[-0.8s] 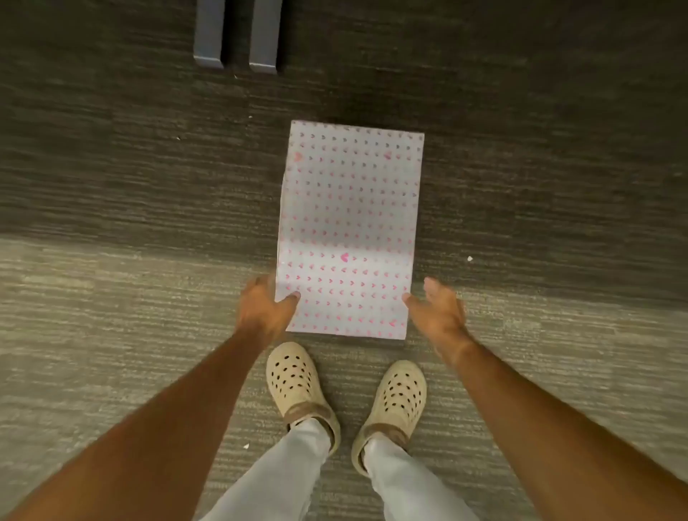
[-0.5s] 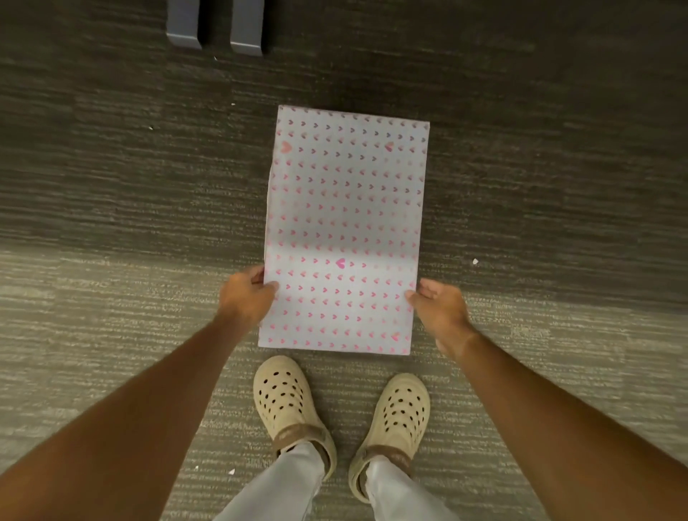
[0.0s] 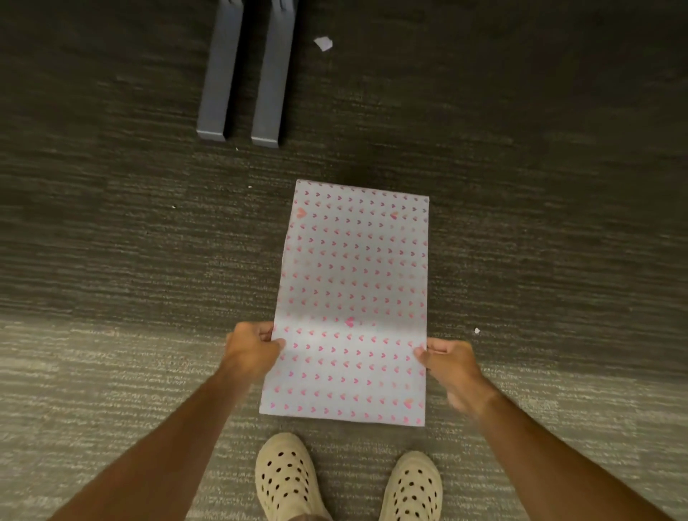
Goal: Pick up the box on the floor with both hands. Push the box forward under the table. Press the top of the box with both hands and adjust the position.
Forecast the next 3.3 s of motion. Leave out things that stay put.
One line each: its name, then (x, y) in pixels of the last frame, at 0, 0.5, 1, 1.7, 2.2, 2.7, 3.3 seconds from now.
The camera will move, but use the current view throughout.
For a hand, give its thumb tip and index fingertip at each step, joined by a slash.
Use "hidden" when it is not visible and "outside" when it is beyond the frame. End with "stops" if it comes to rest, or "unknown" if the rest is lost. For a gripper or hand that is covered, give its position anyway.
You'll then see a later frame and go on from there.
white box with pink hearts: (353, 299) (364, 205) (374, 129) (375, 77) (375, 79) (374, 77) (375, 73)
left hand: (281, 341)/(284, 333) (291, 246)/(294, 242) (314, 164)/(307, 163) (321, 96)/(312, 93) (321, 97)/(312, 95) (324, 99)/(311, 86) (363, 120)/(341, 56)
right hand: (417, 354)/(414, 347) (435, 251)/(428, 251) (437, 164)/(435, 166) (427, 103)/(426, 106) (425, 104)/(424, 108) (419, 102)/(426, 93) (379, 115)/(414, 66)

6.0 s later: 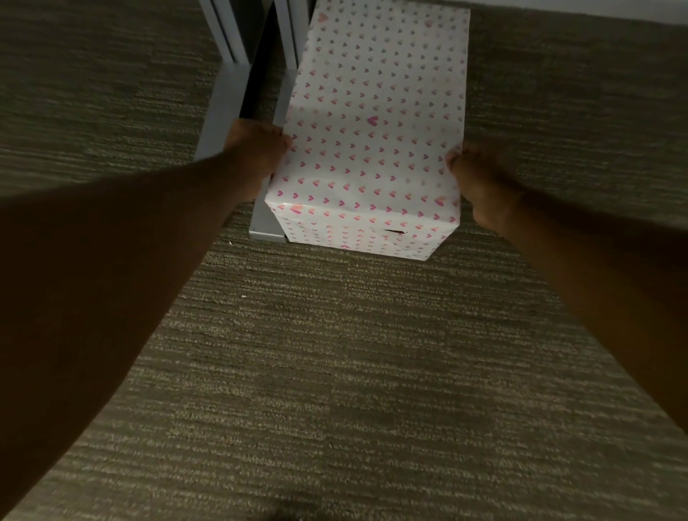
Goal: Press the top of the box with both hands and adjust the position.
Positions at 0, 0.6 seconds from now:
left hand: (290, 133)/(278, 130) (251, 93)/(268, 137)
right hand: (446, 154)/(439, 154) (513, 90)/(471, 148)

